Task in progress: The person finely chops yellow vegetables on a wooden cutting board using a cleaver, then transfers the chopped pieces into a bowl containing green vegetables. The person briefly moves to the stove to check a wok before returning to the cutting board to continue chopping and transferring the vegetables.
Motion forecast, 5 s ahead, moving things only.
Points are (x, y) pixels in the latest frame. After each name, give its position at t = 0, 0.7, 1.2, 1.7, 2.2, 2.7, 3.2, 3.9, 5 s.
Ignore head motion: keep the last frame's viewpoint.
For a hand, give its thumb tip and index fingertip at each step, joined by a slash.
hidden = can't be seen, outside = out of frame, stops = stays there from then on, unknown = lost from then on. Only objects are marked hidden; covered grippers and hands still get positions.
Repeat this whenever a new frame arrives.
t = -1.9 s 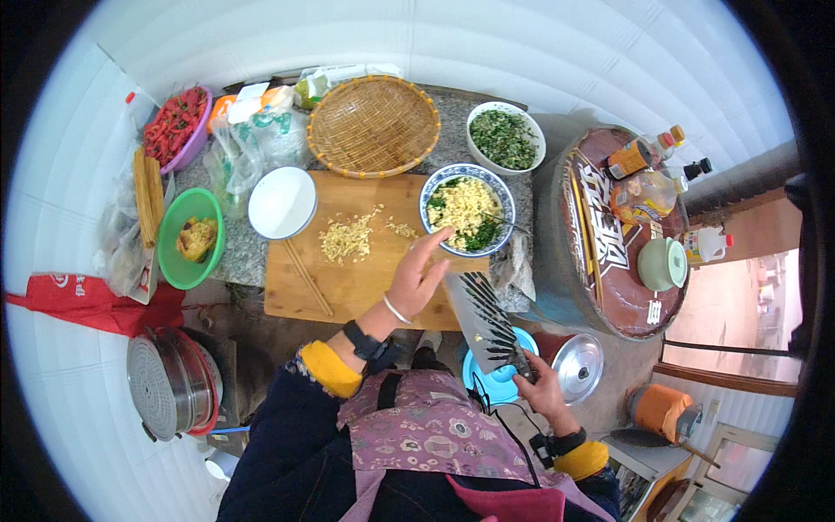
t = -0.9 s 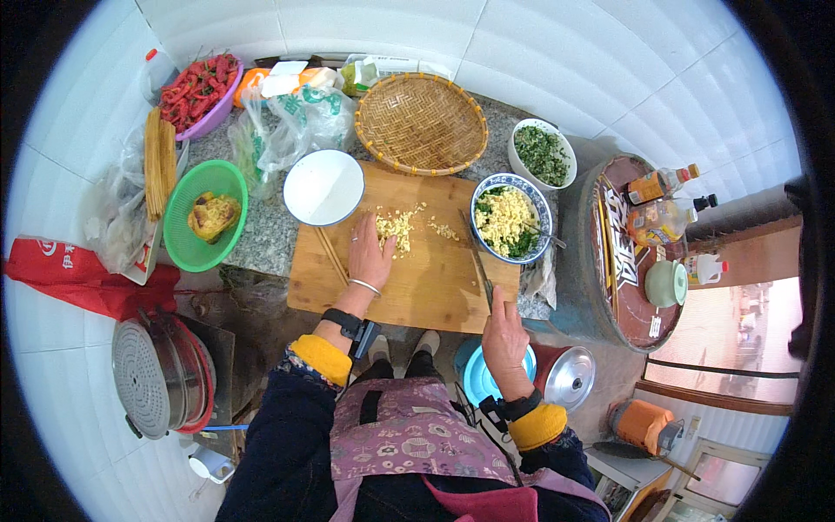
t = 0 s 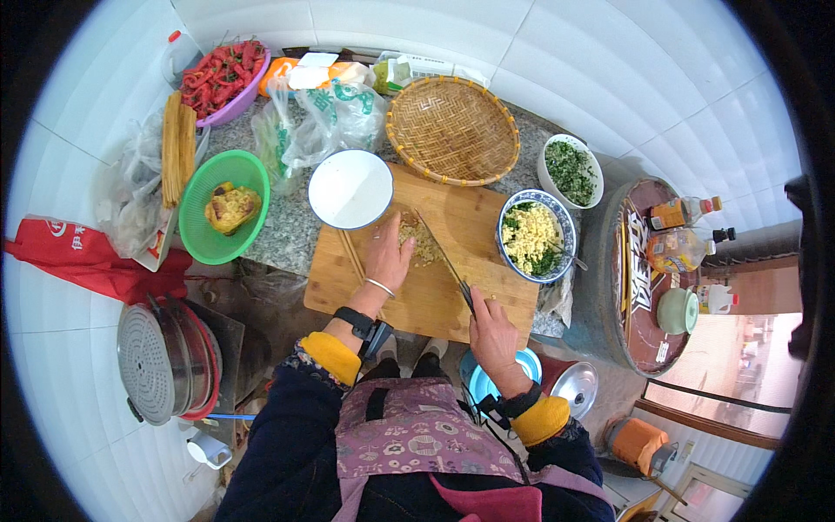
cleaver with black-patterned blade: (445, 258) (459, 274) (419, 271) (508, 287) (565, 274) (569, 305) (516, 336) (471, 296) (431, 287)
pile of chopped yellow vegetables: (417, 241) (421, 245) (411, 242) (509, 251) (554, 244) (532, 222) hidden hidden hidden
left hand: (411, 239)/(392, 213) (416, 233)/(401, 208) (405, 225)/(396, 207) (497, 261)/(487, 212) (565, 327)/(578, 285) (553, 258)/(554, 224) (470, 256)/(471, 234) (394, 273)/(383, 250) (408, 252)/(398, 223)
right hand: (479, 319)/(478, 287) (466, 333)/(481, 307) (428, 324)/(439, 297) (511, 348)/(522, 317) (563, 324)/(569, 298) (580, 366)/(587, 336) (515, 394)/(528, 372) (473, 355)/(489, 330) (449, 349)/(458, 316)

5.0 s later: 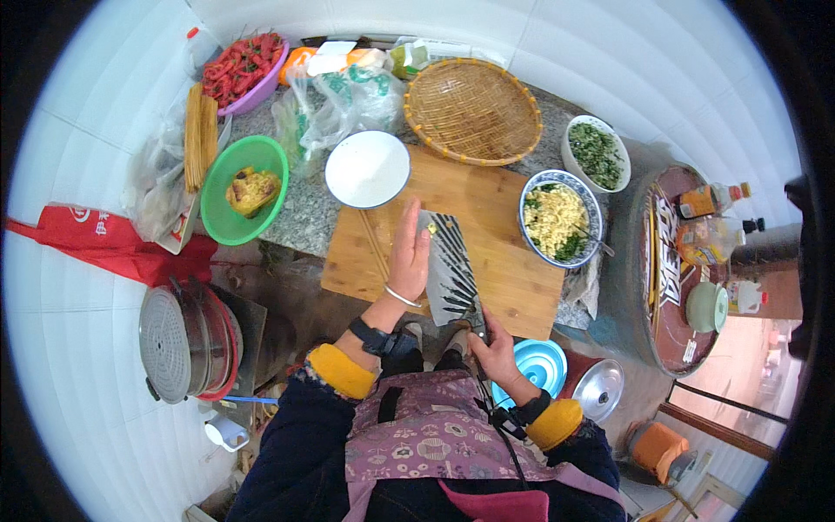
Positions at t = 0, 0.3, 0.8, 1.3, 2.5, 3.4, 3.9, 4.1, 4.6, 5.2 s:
cleaver with black-patterned blade: (451, 271) (540, 266) (579, 286) (569, 318) (547, 262) (505, 291) (486, 290) (488, 290) (480, 241) (447, 251)
blue-and-white patterned bowl of vegetables: (561, 219) (561, 219) (561, 219) (547, 216) (458, 201) (537, 207) stops
left hand: (426, 233)/(416, 204) (526, 289)/(535, 242) (567, 242)/(573, 207) (501, 217)/(496, 210) (408, 241)/(418, 225) (503, 222)/(505, 227) (507, 218)/(509, 223) (510, 217)/(510, 224) (427, 275)/(421, 255) (389, 263)/(382, 242)
right hand: (468, 336)/(480, 302) (540, 339)/(556, 306) (581, 352)/(595, 322) (566, 379)/(579, 355) (545, 317)/(564, 294) (509, 346)/(523, 322) (493, 343)/(507, 315) (496, 342)/(511, 311) (491, 306)/(506, 279) (477, 309)/(483, 279)

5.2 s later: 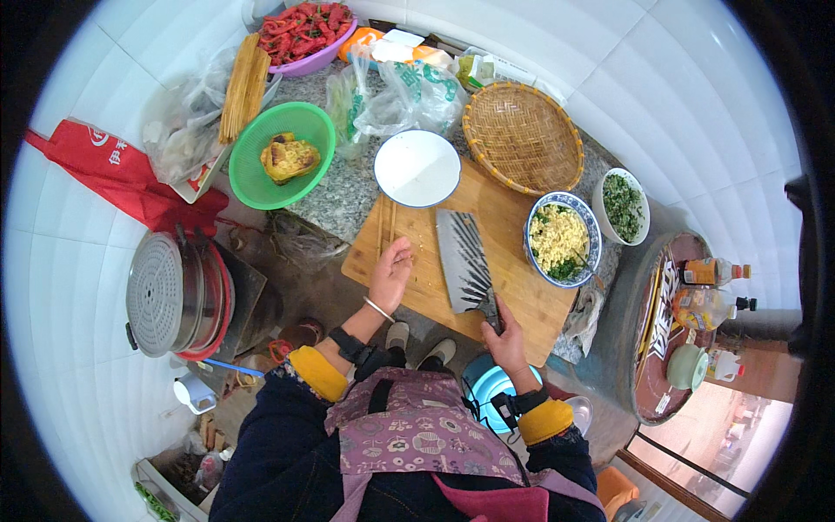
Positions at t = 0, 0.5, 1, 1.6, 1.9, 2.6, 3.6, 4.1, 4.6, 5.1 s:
cleaver with black-patterned blade: (466, 264) (440, 278) (542, 277) (582, 295) (594, 303) (588, 316) (575, 275) (557, 274) (566, 267) (569, 266)
left hand: (409, 262)/(406, 240) (414, 247)/(409, 224) (531, 265)/(544, 230) (568, 276)/(579, 236) (578, 315)/(599, 262) (578, 307)/(599, 258) (525, 183)/(548, 202) (527, 184)/(571, 204) (534, 191)/(557, 200) (536, 197)/(558, 206)
right hand: (483, 324)/(494, 297) (457, 336)/(470, 306) (529, 345)/(547, 318) (573, 358)/(587, 333) (592, 349)/(580, 334) (589, 368)/(559, 350) (565, 339)/(581, 318) (557, 345)/(572, 320) (560, 336)/(578, 313) (559, 333)/(577, 312)

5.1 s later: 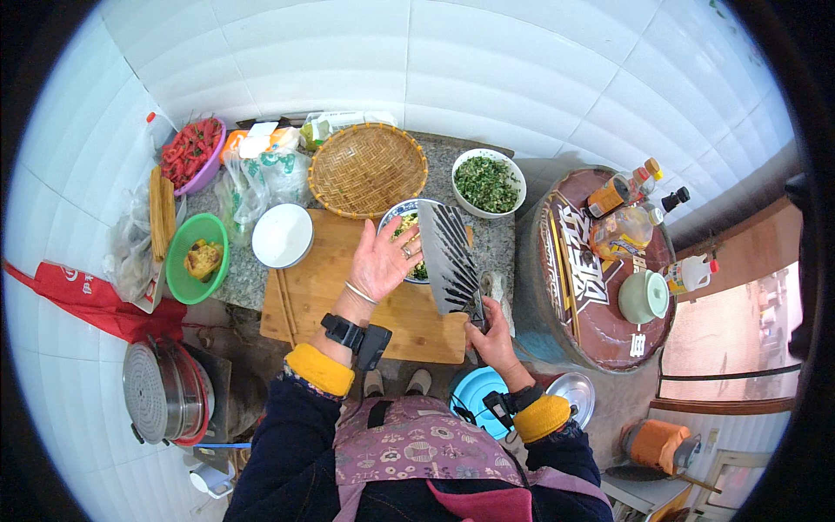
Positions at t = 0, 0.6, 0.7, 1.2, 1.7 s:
cleaver with black-patterned blade: (449, 261) (462, 259) (465, 260) (468, 272) (486, 283)
left hand: (366, 219)/(406, 215) (368, 226)/(405, 221) (375, 229)/(408, 223) (457, 313)/(461, 269) (468, 338)/(472, 285)
right hand: (465, 326)/(478, 299) (467, 323)/(481, 298) (470, 324)/(484, 300) (477, 337)/(487, 312) (508, 335)/(475, 336)

